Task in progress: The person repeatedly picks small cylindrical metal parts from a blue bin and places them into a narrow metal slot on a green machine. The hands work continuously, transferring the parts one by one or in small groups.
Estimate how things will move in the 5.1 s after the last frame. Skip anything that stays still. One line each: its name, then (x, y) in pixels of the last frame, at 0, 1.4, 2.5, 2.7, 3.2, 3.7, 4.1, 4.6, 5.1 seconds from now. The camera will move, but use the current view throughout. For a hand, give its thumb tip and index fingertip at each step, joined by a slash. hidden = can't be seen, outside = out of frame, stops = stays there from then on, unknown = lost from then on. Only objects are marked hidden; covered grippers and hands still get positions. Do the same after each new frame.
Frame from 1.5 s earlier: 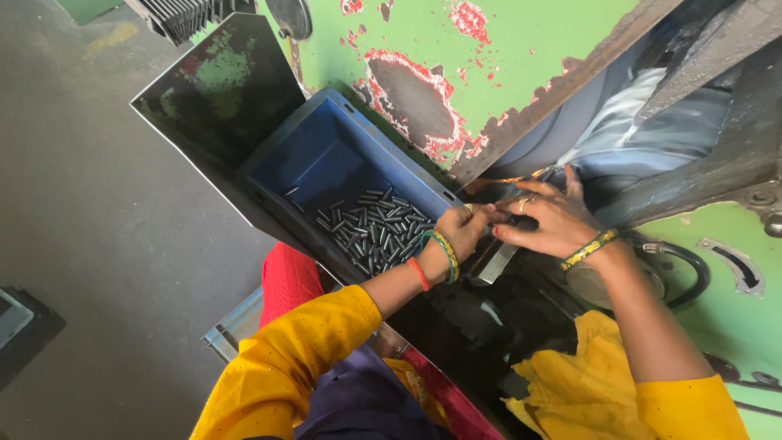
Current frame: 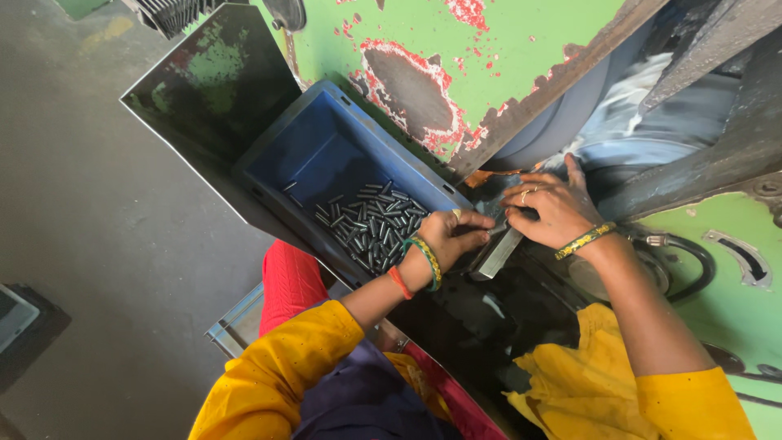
handful of small metal pins: hidden hidden (388, 207) (381, 207) (466, 207) (496, 208) (500, 204) (469, 225) (488, 213)
left hand: (484, 239)/(489, 224) (418, 225)/(408, 199) (393, 196)/(397, 188) (373, 188)/(387, 186) (469, 210)/(477, 192) (506, 224)/(502, 213) (506, 210)/(503, 211) (494, 243)/(493, 229) (501, 224)/(504, 218)
right hand: (511, 220)/(507, 209) (512, 216)/(514, 204) (524, 208)/(523, 197) (526, 206)/(524, 198) (520, 203)/(515, 196) (519, 200)/(515, 192) (523, 196)/(516, 188) (516, 201)/(509, 189) (518, 211)/(513, 206)

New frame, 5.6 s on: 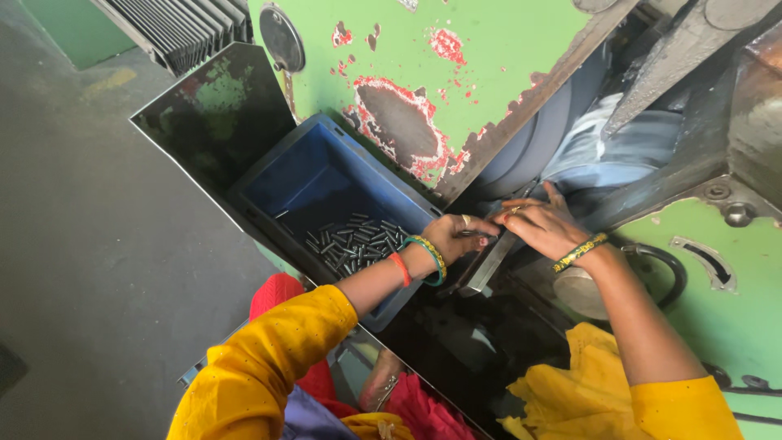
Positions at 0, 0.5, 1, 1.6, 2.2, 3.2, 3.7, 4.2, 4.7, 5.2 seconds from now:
handful of small metal pins: (477, 233) (478, 230) (453, 222) (473, 234) (467, 237) (430, 225) (466, 238) (469, 231) (482, 239) hidden
left hand: (489, 242)/(495, 231) (486, 214)/(491, 225) (457, 222)/(462, 214) (479, 240)/(479, 231) (467, 227)/(474, 223) (432, 207)/(438, 203) (487, 243)/(473, 239) (464, 240)/(478, 214) (487, 248)/(479, 237) (446, 197)/(445, 199)
right hand: (509, 220)/(497, 223) (493, 243)/(497, 221) (503, 225)/(500, 220) (499, 223)/(498, 218) (497, 230)/(493, 220) (495, 232)/(489, 225) (498, 222)/(494, 221) (498, 238)/(496, 228) (501, 233)/(499, 225) (493, 241)/(490, 232)

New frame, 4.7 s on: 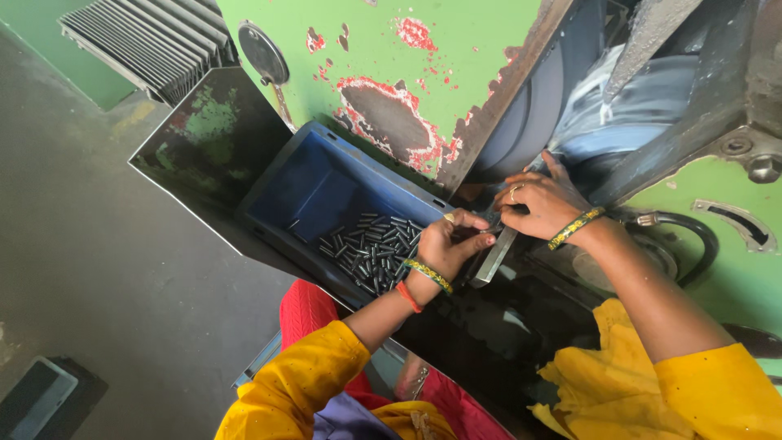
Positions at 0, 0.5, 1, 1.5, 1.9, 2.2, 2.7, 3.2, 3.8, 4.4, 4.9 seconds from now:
handful of small metal pins: hidden hidden hidden hidden (367, 236) (429, 245) (472, 238) (452, 239) (472, 240) (460, 245) (470, 242)
left hand: (489, 239)/(481, 227) (440, 191)/(441, 192) (367, 273)/(355, 256) (345, 266)/(355, 241) (385, 240)/(385, 243) (435, 241)/(442, 230) (484, 232)/(485, 234) (464, 252)/(466, 230) (475, 251)/(486, 232) (478, 258)/(478, 250) (481, 231)/(490, 224)
right hand: (505, 220)/(504, 211) (496, 230)/(494, 219) (480, 227)/(486, 222) (474, 232)/(480, 226) (483, 230)/(490, 227) (500, 225)/(501, 221) (496, 226)/(489, 215) (496, 235)/(492, 224) (498, 222)/(493, 216) (491, 235)/(483, 226) (488, 245)/(486, 218)

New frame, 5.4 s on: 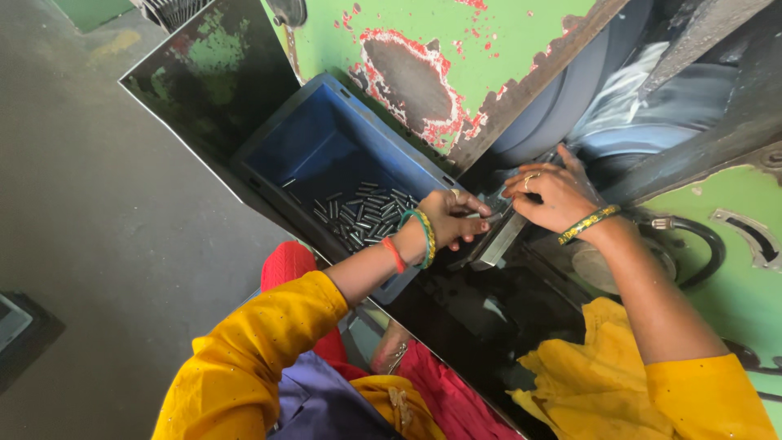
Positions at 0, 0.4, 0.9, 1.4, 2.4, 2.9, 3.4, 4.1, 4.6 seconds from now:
handful of small metal pins: hidden hidden hidden hidden hidden hidden hidden (396, 204) (460, 203)
left hand: (483, 227)/(485, 215) (479, 208)/(498, 200) (482, 222)/(490, 204) (469, 182)/(479, 184) (488, 229)/(490, 218) (421, 213)/(407, 202) (373, 238)/(385, 205) (401, 218)/(393, 212) (465, 208)/(473, 202)
right hand: (516, 206)/(509, 201) (503, 223)/(505, 204) (511, 210)/(507, 199) (503, 219)/(502, 203) (513, 205)/(509, 196) (506, 212)/(505, 203) (510, 210)/(512, 201) (513, 208)/(514, 200) (516, 205)/(516, 198)

